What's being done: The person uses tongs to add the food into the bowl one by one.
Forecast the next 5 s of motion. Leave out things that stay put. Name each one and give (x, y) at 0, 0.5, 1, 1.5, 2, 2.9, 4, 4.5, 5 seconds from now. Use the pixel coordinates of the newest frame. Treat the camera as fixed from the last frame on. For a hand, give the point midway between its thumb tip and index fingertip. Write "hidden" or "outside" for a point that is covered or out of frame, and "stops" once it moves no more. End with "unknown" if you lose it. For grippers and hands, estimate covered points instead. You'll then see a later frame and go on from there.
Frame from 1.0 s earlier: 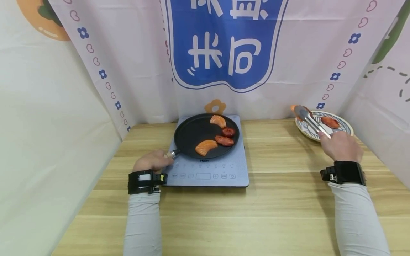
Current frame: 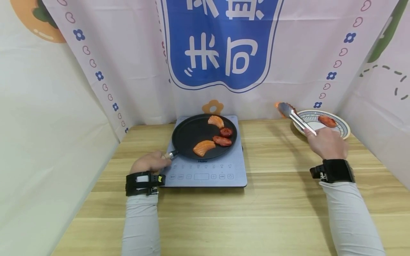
metal tongs with red handle: (304, 125) (299, 123) (293, 122) (286, 123) (278, 123) (258, 126) (234, 131) (231, 135) (229, 138)
orange salmon slice: (281, 108) (275, 106) (269, 105) (260, 104) (251, 104) (229, 109) (206, 119) (204, 124) (203, 128)
right hand: (306, 132) (300, 133) (295, 134) (287, 134) (280, 134) (262, 136) (238, 141) (234, 144) (232, 146)

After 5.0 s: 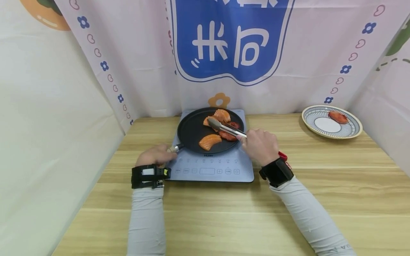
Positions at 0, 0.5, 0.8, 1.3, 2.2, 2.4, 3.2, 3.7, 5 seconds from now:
metal tongs with red handle: (236, 133) (236, 134) (235, 134) (235, 135) (235, 133) (235, 132) (239, 130) (245, 126) (264, 120)
right hand: (239, 142) (238, 143) (238, 143) (238, 144) (239, 143) (240, 143) (243, 140) (249, 138) (268, 132)

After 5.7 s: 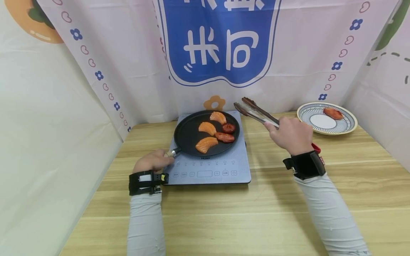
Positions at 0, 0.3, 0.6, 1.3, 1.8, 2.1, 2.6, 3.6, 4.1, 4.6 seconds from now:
metal tongs with red handle: (265, 118) (268, 117) (271, 116) (274, 115) (280, 113) (283, 113) (289, 113) (307, 113) (318, 114) (326, 117)
right hand: (269, 129) (271, 128) (273, 127) (277, 127) (282, 124) (284, 124) (290, 123) (308, 121) (320, 124) (327, 128)

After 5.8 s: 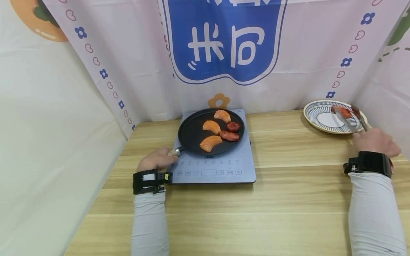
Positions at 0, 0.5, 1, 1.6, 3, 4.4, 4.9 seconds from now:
metal tongs with red handle: (356, 126) hidden hidden (348, 126) (347, 125) (341, 123) (339, 122)
reddish chicken wing: (343, 112) hidden hidden (335, 109) (335, 108) (328, 105) (326, 103)

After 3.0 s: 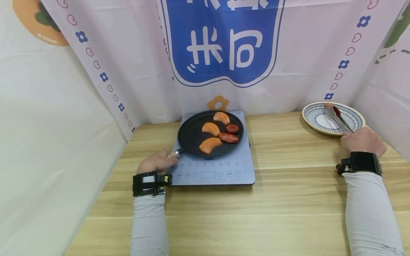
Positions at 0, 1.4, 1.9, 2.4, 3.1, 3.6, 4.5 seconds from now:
metal tongs with red handle: (345, 127) (339, 124) (337, 123) (332, 121) (325, 120) (319, 118) (310, 116)
reddish chicken wing: (332, 110) (326, 106) (323, 105) (317, 102) (308, 102) (302, 100) (290, 98)
right hand: (348, 136) (342, 133) (340, 130) (335, 129) (327, 129) (320, 128) (311, 128)

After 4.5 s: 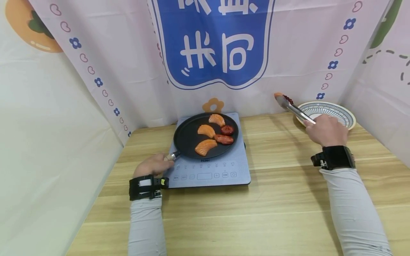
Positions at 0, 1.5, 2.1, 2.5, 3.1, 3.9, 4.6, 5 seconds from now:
metal tongs with red handle: (302, 115) (286, 115) (280, 114) (275, 115) (269, 117) (260, 121) (251, 125) (249, 127)
reddish chicken wing: (283, 98) (263, 97) (256, 97) (250, 98) (245, 100) (236, 106) (226, 112) (223, 114)
right hand: (303, 127) (286, 121) (280, 122) (278, 126) (273, 128) (267, 132) (259, 136) (256, 138)

